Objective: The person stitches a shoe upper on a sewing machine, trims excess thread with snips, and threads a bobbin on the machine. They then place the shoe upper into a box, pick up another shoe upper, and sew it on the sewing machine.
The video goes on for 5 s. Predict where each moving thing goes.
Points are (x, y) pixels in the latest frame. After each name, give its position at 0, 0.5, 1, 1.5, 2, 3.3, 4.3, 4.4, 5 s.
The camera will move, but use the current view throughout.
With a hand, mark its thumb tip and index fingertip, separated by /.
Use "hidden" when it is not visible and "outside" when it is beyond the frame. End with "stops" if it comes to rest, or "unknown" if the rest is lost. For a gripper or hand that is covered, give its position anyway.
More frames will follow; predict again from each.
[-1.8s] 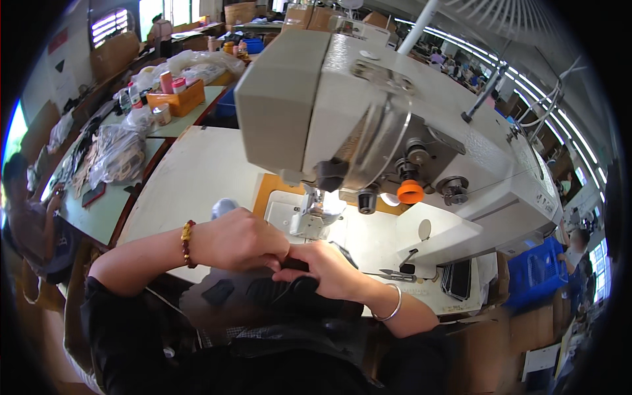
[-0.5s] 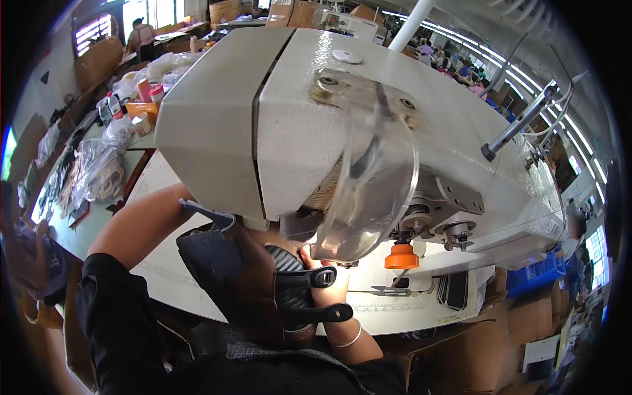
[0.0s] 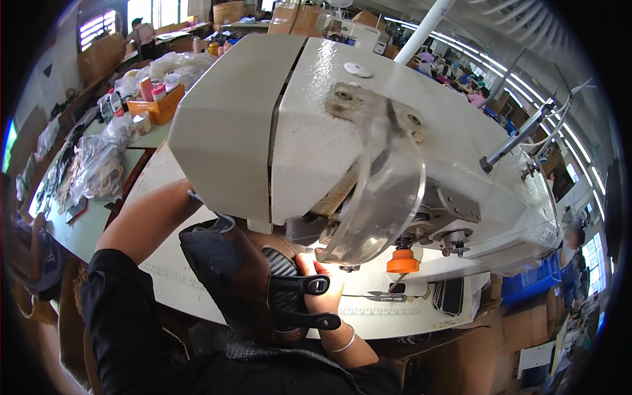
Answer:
brown and black shoe upper: (252, 281) (254, 281) (268, 273) (265, 277) (262, 273) (259, 263) (258, 255) (258, 252) (246, 256)
left hand: (259, 170)/(265, 173) (218, 300)/(201, 262) (271, 292)/(275, 275) (248, 278)/(258, 259) (243, 253)/(247, 242) (225, 199)/(233, 198) (266, 257)/(268, 253) (268, 258)/(269, 254) (275, 257)/(274, 256)
right hand: (297, 257)/(293, 258) (302, 267)/(298, 257) (296, 264)/(291, 259) (289, 259)/(289, 262) (291, 255)/(293, 263) (287, 263)/(294, 261) (304, 263)/(302, 257) (302, 264)/(301, 257) (311, 270)/(308, 258)

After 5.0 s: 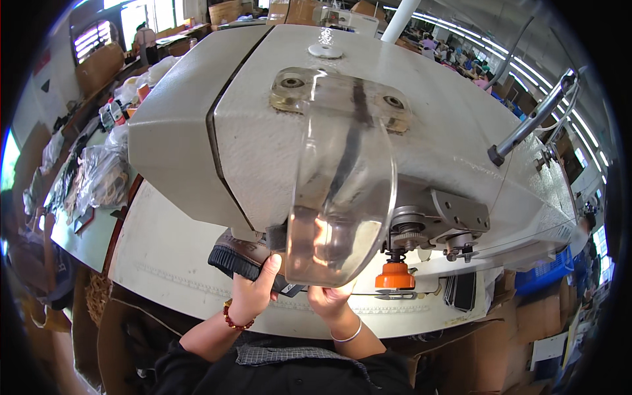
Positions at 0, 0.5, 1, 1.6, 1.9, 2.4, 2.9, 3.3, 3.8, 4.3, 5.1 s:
brown and black shoe upper: (247, 259) (250, 250) (267, 249) (274, 244) (277, 242) (272, 246) (250, 245) (228, 239) (222, 233) (245, 255) (243, 267)
left hand: (276, 259)/(276, 258) (272, 245)/(273, 245) (270, 235)/(269, 231) (275, 207)/(275, 203) (281, 182)/(279, 180) (274, 194)/(273, 193) (277, 235)/(275, 234) (278, 226)/(273, 231) (271, 235)/(273, 222) (274, 246)/(277, 249) (319, 347)/(333, 338)
right hand: (314, 270)/(310, 259) (306, 277)/(306, 269) (309, 276)/(307, 264) (317, 261)/(305, 249) (314, 262)/(298, 246) (314, 265)/(300, 251) (322, 266)/(307, 252) (318, 265)/(307, 255) (310, 262)/(300, 253) (324, 265)/(312, 256) (313, 265)/(304, 246)

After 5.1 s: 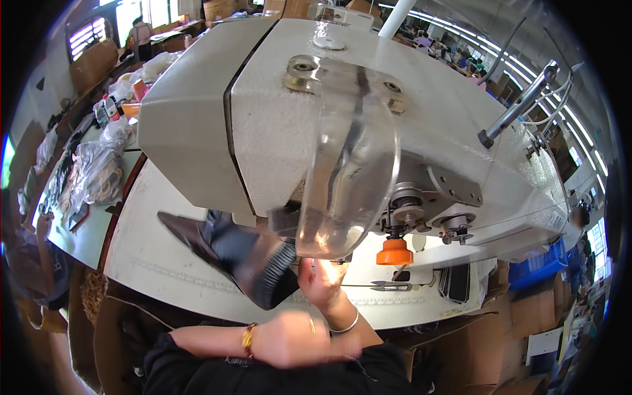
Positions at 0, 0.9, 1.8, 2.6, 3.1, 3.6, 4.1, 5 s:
brown and black shoe upper: (240, 259) (254, 267) (256, 264) (258, 263) (246, 270) (244, 269) (240, 268) (227, 265)
left hand: (318, 337)/(331, 328) (290, 226)/(295, 213) (282, 232)/(290, 219) (254, 271)/(258, 244) (285, 267)/(284, 247) (282, 261)/(278, 247) (280, 257)/(278, 235) (283, 260)/(280, 233)
right hand: (309, 256)/(301, 237) (312, 257)/(301, 237) (325, 237)/(308, 231) (279, 286)/(278, 261) (283, 289)/(280, 273) (282, 286)/(281, 261) (282, 290)/(285, 261) (286, 284)/(282, 270)

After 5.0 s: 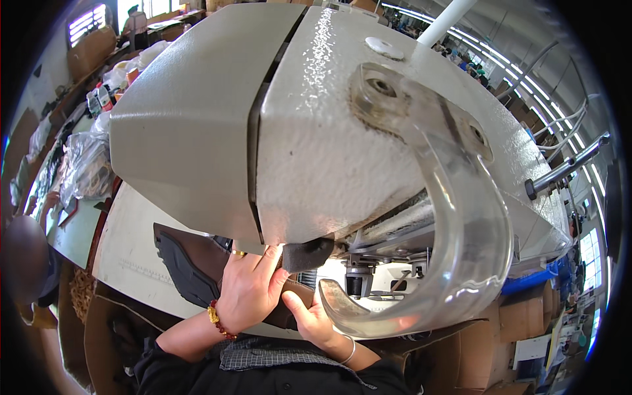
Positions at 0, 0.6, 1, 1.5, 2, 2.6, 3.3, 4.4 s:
brown and black shoe upper: (222, 275) (219, 267) (218, 266) (216, 258) (214, 260) (212, 237) (262, 262) (267, 251)
left hand: (282, 271)/(279, 243) (280, 255)/(283, 229) (276, 268)/(279, 239) (276, 254)/(280, 224) (283, 269)/(276, 238) (291, 278)/(277, 234) (262, 238)/(270, 232) (271, 235)/(275, 226)
right hand: (283, 295)/(279, 280) (287, 280)/(285, 259) (281, 290)/(281, 270) (285, 274)/(288, 254) (293, 275)/(283, 271) (264, 287)/(260, 277) (306, 259)/(305, 259) (310, 249)/(311, 246)

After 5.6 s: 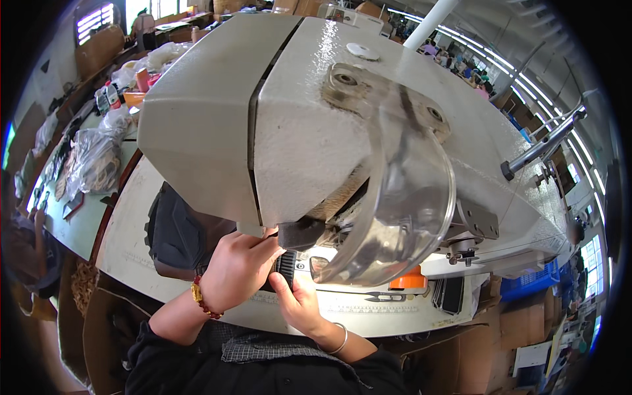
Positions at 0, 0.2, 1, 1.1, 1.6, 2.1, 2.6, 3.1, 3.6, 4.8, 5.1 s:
brown and black shoe upper: (202, 239) (203, 239) (199, 229) (198, 226) (244, 290) (250, 292) (249, 287) (237, 277) (244, 261) (235, 241) (233, 241)
left hand: (278, 249)/(272, 246) (275, 247)/(273, 239) (275, 239)/(278, 226) (273, 245)/(277, 228) (277, 242)/(281, 217) (281, 228)/(284, 217) (280, 192)/(281, 189) (276, 183)/(277, 183) (254, 256)/(247, 223) (255, 252)/(266, 235) (252, 261)/(262, 242)
right hand: (272, 276)/(267, 278) (272, 273)/(266, 266) (274, 262)/(267, 255) (275, 261)/(267, 258) (310, 258)/(309, 247) (314, 270)/(320, 251) (328, 259)/(324, 243) (318, 268)/(313, 253) (296, 264)/(294, 257) (286, 269)/(282, 271) (290, 276)/(287, 273)

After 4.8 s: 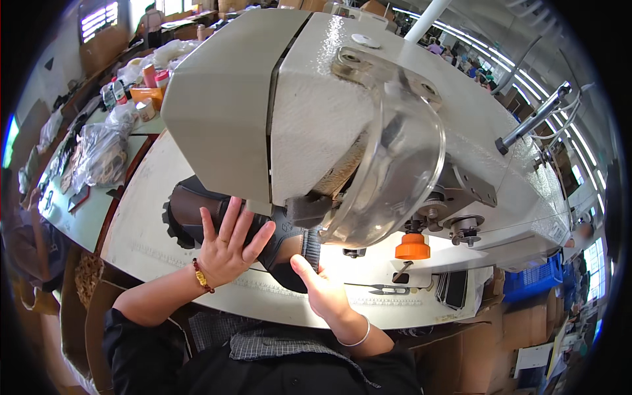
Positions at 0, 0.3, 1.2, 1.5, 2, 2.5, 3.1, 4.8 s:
brown and black shoe upper: (242, 229) (240, 230) (239, 238) (237, 235) (253, 237) (254, 234) (258, 236) hidden
left hand: (262, 241)/(273, 223) (258, 249)/(269, 230) (261, 237)/(269, 221) (261, 234)/(269, 217) (259, 233)/(263, 222) (258, 233)/(262, 221) (256, 226)/(267, 204) (262, 193)/(279, 172)
right hand: (292, 258)/(287, 261) (295, 265)/(292, 263) (342, 243)/(339, 239) (340, 249)/(331, 247) (327, 247)/(327, 236) (321, 255)/(320, 242) (358, 254)/(336, 237) (343, 240)/(327, 247)

